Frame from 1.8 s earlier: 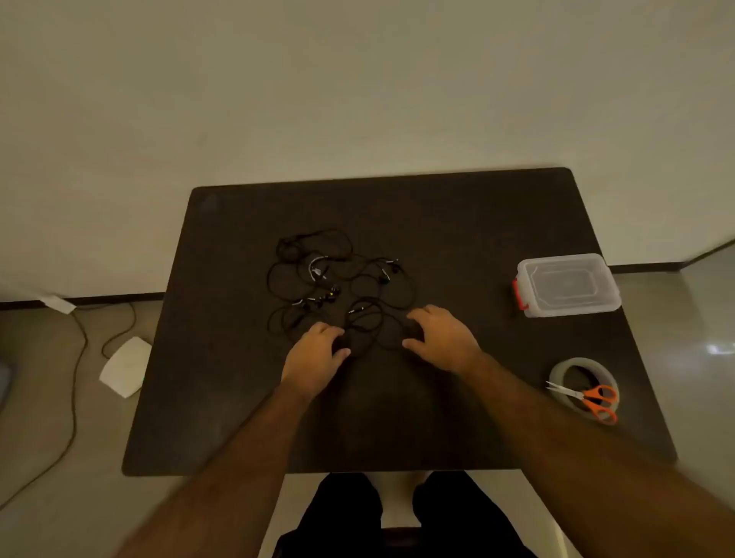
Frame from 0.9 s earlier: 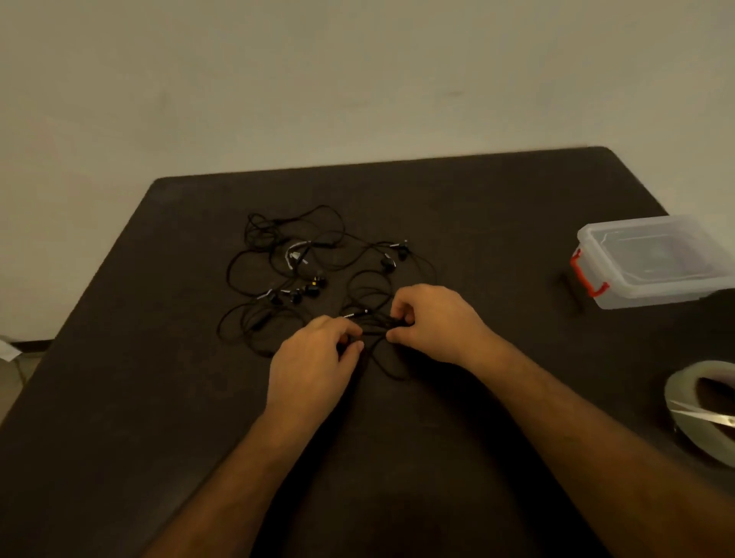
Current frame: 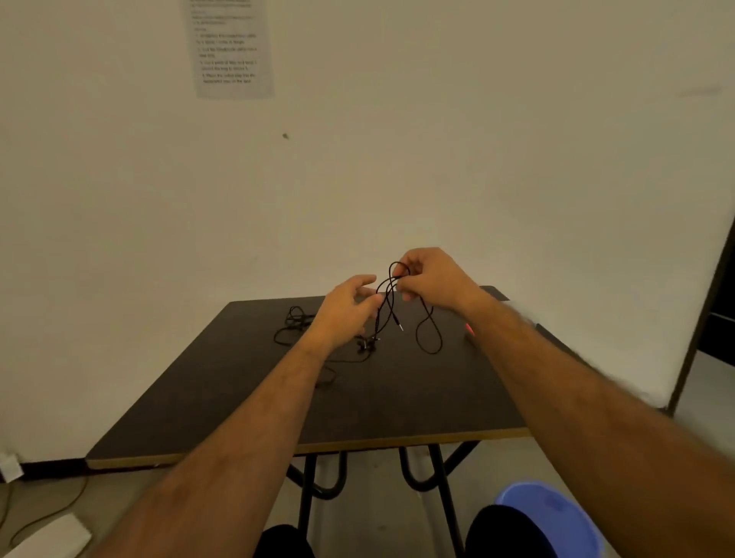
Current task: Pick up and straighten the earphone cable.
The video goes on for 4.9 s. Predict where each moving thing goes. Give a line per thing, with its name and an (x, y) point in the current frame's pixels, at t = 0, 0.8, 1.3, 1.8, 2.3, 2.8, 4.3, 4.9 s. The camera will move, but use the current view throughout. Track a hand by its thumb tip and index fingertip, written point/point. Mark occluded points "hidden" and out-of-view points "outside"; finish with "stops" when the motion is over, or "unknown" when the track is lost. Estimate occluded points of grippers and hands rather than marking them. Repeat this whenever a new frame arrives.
black wired earphones: (396, 293) (378, 222) (374, 180) (371, 195) (402, 235) (393, 218) (340, 245) (354, 206)
black wired earphones: (377, 334) (354, 267) (356, 250) (339, 261) (385, 296) (385, 284) (357, 360) (357, 360)
left hand: (379, 294)/(376, 276) (344, 366)/(335, 346) (362, 292)/(344, 271) (329, 273)/(317, 263) (302, 327)/(286, 324) (346, 310)/(331, 296) (295, 239)/(305, 252) (322, 277)/(321, 286)
right hand: (404, 286)/(399, 281) (408, 175)/(397, 166) (393, 110)/(384, 104) (386, 166)/(382, 162) (422, 191)/(412, 189) (411, 152)/(409, 147) (394, 233)/(396, 233) (400, 125)/(400, 132)

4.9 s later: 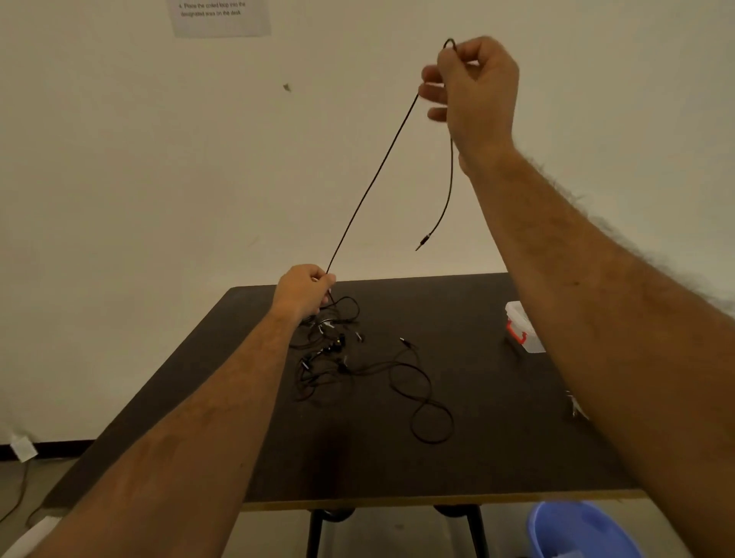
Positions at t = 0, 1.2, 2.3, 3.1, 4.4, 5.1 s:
black wired earphones: (373, 182) (374, 195) (444, 262) (447, 157) (504, 194) (526, 158)
left hand: (331, 273)/(330, 285) (352, 189)/(331, 170) (394, 167)/(422, 175) (397, 166)/(396, 170) (495, 171)/(485, 239) (460, 198)/(467, 264)
right hand: (446, 57)/(446, 68) (381, 159)/(381, 159) (443, 193)/(439, 144) (460, 84)/(455, 85) (519, 210)/(510, 188) (585, 126)/(589, 140)

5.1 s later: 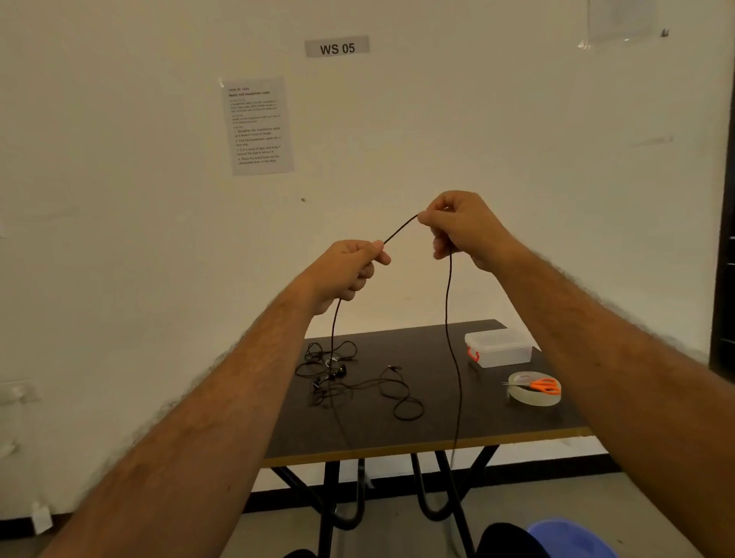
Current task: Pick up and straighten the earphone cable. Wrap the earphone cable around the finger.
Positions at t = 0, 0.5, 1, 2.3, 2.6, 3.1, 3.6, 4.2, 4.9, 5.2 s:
black wired earphones: (402, 227) (424, 219) (439, 281) (433, 286) (428, 311) (396, 404) (385, 460) (403, 476) (410, 491) (399, 509)
left hand: (380, 240)/(386, 264) (373, 263)/(383, 288) (386, 270)/(392, 296) (390, 274)/(402, 303) (401, 295)/(412, 323) (378, 312)/(400, 309) (363, 367)/(377, 354) (401, 443)/(412, 480) (409, 451)/(416, 491) (387, 448)/(405, 470)
right hand: (421, 216)/(426, 220) (443, 211)/(442, 210) (406, 247)/(409, 250) (408, 244)/(406, 247) (404, 268)/(404, 269) (370, 423)/(371, 425) (394, 478)/(378, 476) (405, 471)/(401, 477) (407, 445)/(405, 443) (396, 491)/(385, 509)

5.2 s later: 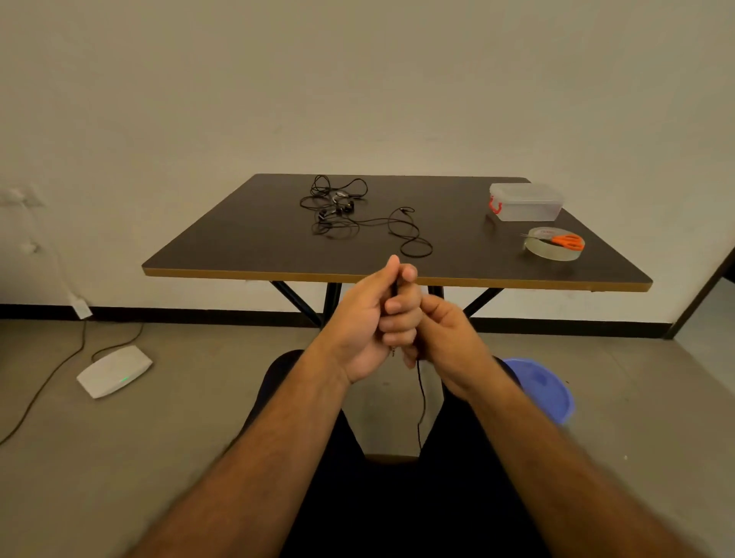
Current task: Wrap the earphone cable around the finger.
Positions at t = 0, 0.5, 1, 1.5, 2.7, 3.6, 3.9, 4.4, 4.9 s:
black wired earphones: (402, 316) (364, 309) (404, 311) (403, 308) (392, 296) (400, 287) (402, 291) (379, 283) (385, 303)
left hand: (399, 259)/(416, 279) (357, 246)/(386, 247) (407, 278)/(421, 310) (406, 270)/(411, 305) (388, 243)/(408, 284) (394, 256)/(408, 291) (406, 267)/(410, 291) (377, 231)/(392, 254) (384, 243)/(397, 286)
right hand: (400, 303)/(386, 318) (393, 389)/(372, 363) (409, 304)/(408, 302) (407, 272)/(404, 270) (405, 294)/(386, 295) (410, 254)/(405, 251) (410, 261)/(403, 260) (385, 345)/(370, 351) (395, 319)/(385, 325)

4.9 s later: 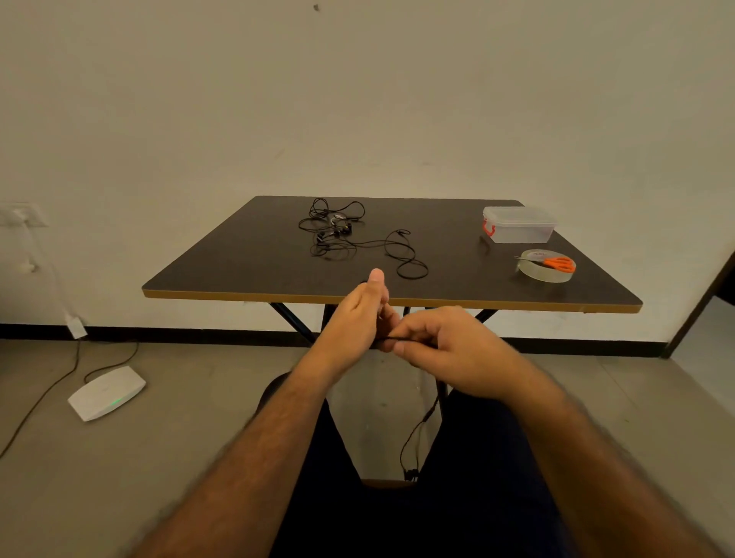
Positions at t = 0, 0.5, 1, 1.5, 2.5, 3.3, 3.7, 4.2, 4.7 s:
black wired earphones: (381, 328) (405, 323) (407, 316) (385, 308) (406, 332) (409, 309) (387, 296) (390, 299) (368, 304)
left hand: (380, 270)/(392, 310) (387, 265)/(416, 331) (400, 271)/(419, 320) (381, 253)/(406, 269) (413, 296)/(419, 334) (420, 269)/(422, 308) (378, 235)/(398, 266) (376, 240)/(400, 269) (352, 247)/(377, 277)
right hand: (391, 344)/(381, 349) (414, 295)/(406, 289) (418, 283)/(410, 288) (389, 323)/(381, 347) (415, 322)/(405, 317) (424, 282)/(410, 284) (394, 316)/(386, 326) (403, 308)/(396, 298) (375, 323)/(399, 294)

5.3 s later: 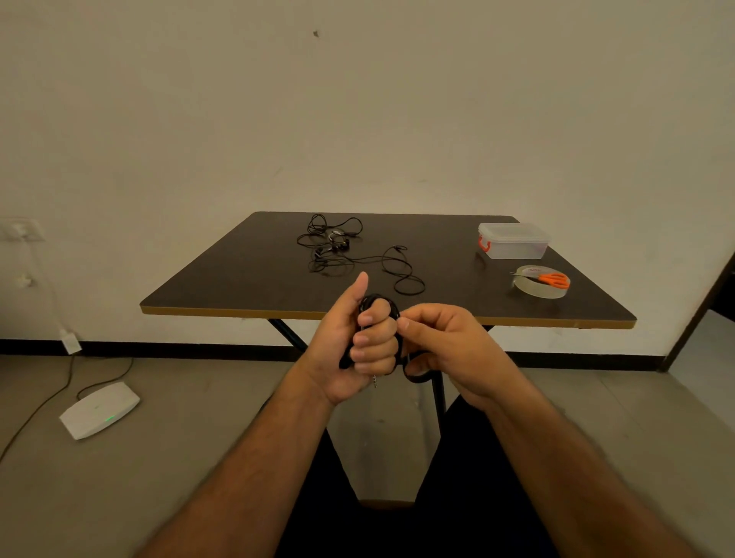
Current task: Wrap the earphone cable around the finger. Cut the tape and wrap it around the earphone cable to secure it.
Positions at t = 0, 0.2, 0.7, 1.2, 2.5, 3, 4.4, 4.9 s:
black wired earphones: (373, 330) (376, 333) (373, 333) (408, 298) (453, 294) (455, 292) (449, 289) (449, 289)
left hand: (374, 275)/(373, 322) (357, 272)/(367, 324) (345, 275)/(368, 318) (384, 256)/(408, 286) (449, 274)/(445, 276) (451, 270)/(445, 278) (517, 287)/(508, 285) (511, 282)/(506, 284)
right hand: (399, 320)/(385, 330) (395, 323)/(389, 332) (388, 323)/(385, 332) (425, 287)/(419, 296) (465, 276)/(473, 283) (466, 274)/(470, 279) (549, 283)/(545, 270) (555, 286)/(547, 273)

